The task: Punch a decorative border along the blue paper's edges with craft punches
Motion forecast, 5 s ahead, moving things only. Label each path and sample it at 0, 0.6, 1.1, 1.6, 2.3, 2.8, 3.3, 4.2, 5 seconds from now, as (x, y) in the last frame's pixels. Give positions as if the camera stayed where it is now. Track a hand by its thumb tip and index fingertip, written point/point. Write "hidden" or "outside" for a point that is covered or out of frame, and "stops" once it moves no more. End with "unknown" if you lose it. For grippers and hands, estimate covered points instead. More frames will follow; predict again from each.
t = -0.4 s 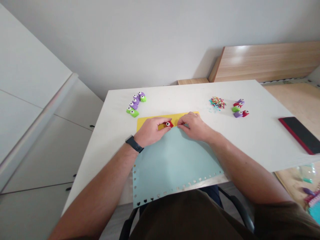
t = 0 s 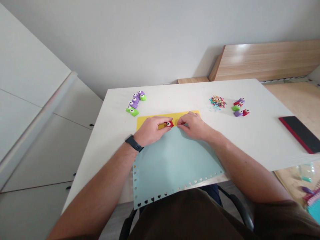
left hand: (171, 127)/(174, 120) (172, 127)/(174, 121) (171, 126)/(174, 121) (172, 125)/(173, 121) (172, 125)/(174, 123) (173, 125)/(175, 123) (174, 127)/(176, 127) (171, 121)/(172, 120) (167, 116)/(169, 119)
right hand: (180, 126)/(179, 127) (180, 126)/(178, 127) (180, 126)/(179, 128) (180, 126)/(179, 128) (180, 126)/(179, 128) (180, 126)/(179, 128) (180, 125)/(179, 127) (178, 123)/(178, 122) (170, 122)/(179, 126)

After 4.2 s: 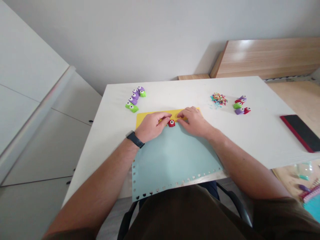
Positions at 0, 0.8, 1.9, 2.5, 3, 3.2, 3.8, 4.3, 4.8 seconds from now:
left hand: (171, 118)/(172, 117) (167, 113)/(169, 115) (166, 125)/(164, 127) (166, 124)/(164, 127) (166, 124)/(164, 128) (166, 124)/(164, 128) (166, 123)/(164, 127) (161, 121)/(170, 119) (164, 126)/(173, 123)
right hand: (178, 120)/(178, 119) (170, 119)/(179, 123) (170, 120)/(175, 123) (170, 121)/(175, 124) (170, 121)/(175, 124) (170, 121)/(175, 125) (170, 121)/(175, 125) (180, 121)/(181, 122) (180, 123)/(180, 124)

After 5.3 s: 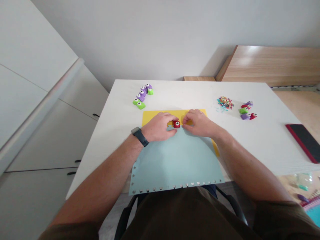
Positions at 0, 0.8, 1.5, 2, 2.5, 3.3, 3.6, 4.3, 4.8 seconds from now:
left hand: (174, 130)/(179, 123) (175, 129)/(178, 123) (176, 129)/(178, 123) (176, 116)/(174, 125) (180, 113)/(177, 121) (172, 128)/(177, 122) (172, 128)/(176, 122) (172, 126)/(176, 121) (179, 116)/(175, 123)
right hand: (184, 126)/(184, 124) (184, 124)/(184, 125) (182, 120)/(184, 121) (175, 120)/(181, 124) (176, 121)/(181, 126) (183, 122)/(182, 123) (182, 123)/(182, 124) (181, 119)/(182, 121) (176, 121)/(182, 124)

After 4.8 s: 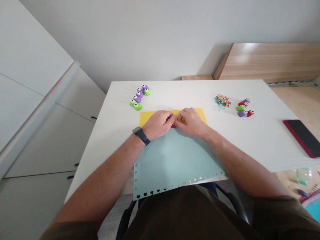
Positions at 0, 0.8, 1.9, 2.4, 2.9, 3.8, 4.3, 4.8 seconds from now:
left hand: (176, 116)/(173, 123) (175, 114)/(171, 120) (175, 115)/(171, 120) (170, 119)/(169, 123) (169, 127)/(169, 126) stops
right hand: (174, 121)/(179, 124) (174, 122)/(180, 125) (174, 122)/(179, 126) (172, 119)/(179, 125) (176, 126)/(172, 124) stops

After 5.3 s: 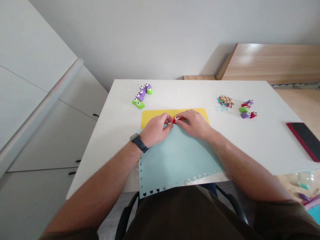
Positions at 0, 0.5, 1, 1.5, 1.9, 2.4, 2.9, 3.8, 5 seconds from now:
right hand: (177, 121)/(175, 120) (177, 121)/(174, 120) (176, 120)/(174, 120) (179, 118)/(176, 116) (181, 117)/(179, 115) (181, 117)/(178, 118) (180, 121)/(180, 124) (181, 122)/(183, 125) (180, 120)/(180, 124)

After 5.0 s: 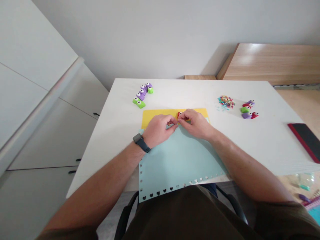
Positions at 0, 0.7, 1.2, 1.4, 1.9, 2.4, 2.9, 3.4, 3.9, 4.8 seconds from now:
right hand: (180, 120)/(181, 124) (179, 120)/(180, 124) (180, 124)/(180, 126) (180, 124)/(181, 126) (180, 124)/(180, 126) (181, 124)/(180, 125) (182, 124)/(182, 125) (181, 124)/(181, 124) (183, 120)/(183, 122) (214, 100)/(213, 101)

